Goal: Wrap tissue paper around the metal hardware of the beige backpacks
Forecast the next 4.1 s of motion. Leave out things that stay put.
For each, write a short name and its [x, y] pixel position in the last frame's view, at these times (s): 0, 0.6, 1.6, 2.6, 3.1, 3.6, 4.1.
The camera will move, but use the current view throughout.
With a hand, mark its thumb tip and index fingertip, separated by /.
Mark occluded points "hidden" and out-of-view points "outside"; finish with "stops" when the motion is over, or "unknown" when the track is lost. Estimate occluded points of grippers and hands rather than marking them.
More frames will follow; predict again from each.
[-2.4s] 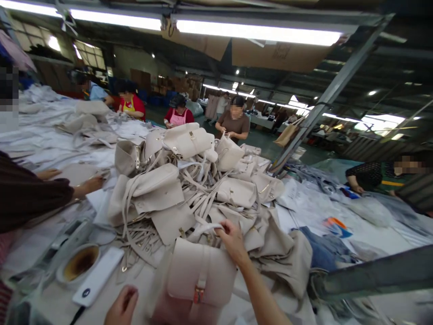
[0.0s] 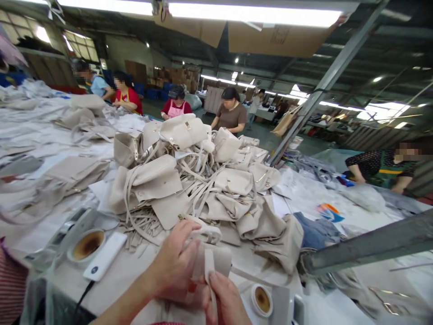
beige backpack with hanging tag: [200, 269] [188, 266] [194, 262] [191, 269] [192, 265] [192, 264] [196, 265]
left hand: [196, 241]/[202, 233] [201, 216]/[203, 220] [206, 268]/[214, 266] [197, 268]/[190, 269] [199, 263]/[192, 268] [201, 280]/[195, 268] [199, 267]/[193, 266]
right hand: [211, 270]/[197, 283] [203, 256]/[199, 257] [202, 267]/[196, 267] [195, 273]/[200, 254] [198, 270]/[201, 268] [199, 268]/[202, 269] [197, 274]/[199, 276]

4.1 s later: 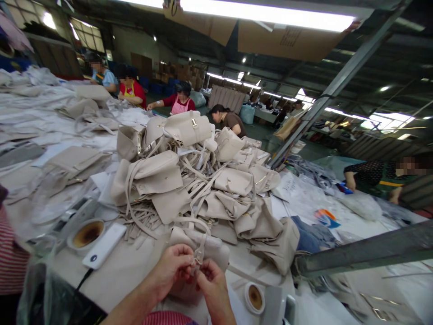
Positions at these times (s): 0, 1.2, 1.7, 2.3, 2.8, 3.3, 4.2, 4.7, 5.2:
white tissue paper sheet: hidden [232, 313] [227, 315] [224, 306] [200, 302] [194, 287] [189, 286] [194, 280] [190, 270]
left hand: [197, 260]/[192, 259] [201, 255]/[198, 259] [203, 254]/[199, 258] [203, 257]/[198, 258] [198, 258]/[189, 262] [192, 270]/[185, 263] [177, 257]/[176, 260] [199, 272]/[199, 265] [197, 273]/[195, 265]
right hand: [195, 267]/[196, 269] outside/[227, 313] [244, 319]/[242, 319] [235, 311]/[240, 307] [213, 308]/[211, 274] [202, 270]/[205, 249] [199, 273]/[216, 245] [215, 270]/[225, 248] [199, 264]/[192, 264]

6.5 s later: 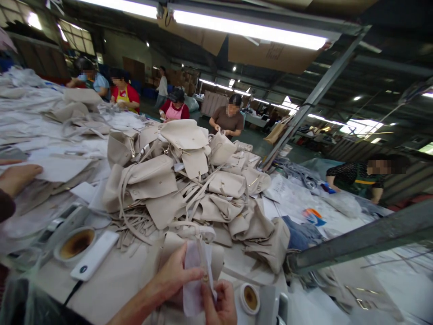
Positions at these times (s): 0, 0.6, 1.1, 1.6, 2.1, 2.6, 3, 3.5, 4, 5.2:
beige backpack with hanging tag: [188, 264] [188, 263] [186, 262] [186, 258] [185, 256] [180, 258] [180, 259] [187, 261] stops
white tissue paper sheet: [197, 278] [198, 278] [199, 275] [202, 277] [198, 275] [192, 278] [187, 284] [189, 278] [189, 282] [190, 279]
left hand: [203, 270]/[202, 253] [200, 268]/[202, 260] [202, 271]/[204, 264] [202, 265]/[204, 259] [206, 262]/[205, 252] [198, 274]/[203, 258] [195, 259]/[192, 265] [188, 259]/[191, 257] [202, 255]/[196, 270] [198, 250]/[193, 260]
right hand: [205, 284]/[210, 292] [208, 296]/[212, 289] [211, 288]/[212, 295] unknown

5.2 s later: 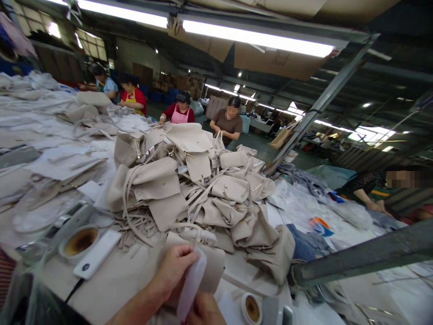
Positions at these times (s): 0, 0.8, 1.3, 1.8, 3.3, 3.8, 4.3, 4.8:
beige backpack with hanging tag: [189, 265] [183, 269] [186, 265] [193, 267] [195, 260] [196, 260] [190, 258] [182, 260]
white tissue paper sheet: [191, 283] [185, 291] [185, 294] [191, 285] [187, 277] [189, 276] [190, 274] [186, 280]
left hand: [201, 253]/[195, 263] [194, 265]/[190, 267] [197, 263]/[192, 262] [196, 263]/[193, 262] [201, 257]/[195, 255] [200, 255]/[196, 252] [199, 253]/[196, 258] [194, 257]/[195, 255]
right hand: [185, 299]/[185, 304] [197, 261]/[200, 268] [197, 261]/[201, 252] [197, 257]/[203, 259] unknown

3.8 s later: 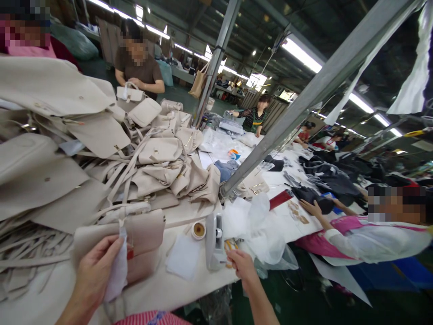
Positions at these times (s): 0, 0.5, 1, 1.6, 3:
beige backpack with hanging tag: [123, 247] [115, 250] [103, 260] [101, 262] [96, 267]
white tissue paper sheet: [118, 268] [119, 265] [117, 273] [102, 288] [100, 296]
small piece of clear tape: hidden hidden [123, 235] [113, 246] [112, 246]
left hand: [125, 240]/[122, 240] [123, 239]/[126, 244] [118, 248]/[122, 243] [106, 253]/[102, 256] [106, 262]/[98, 268]

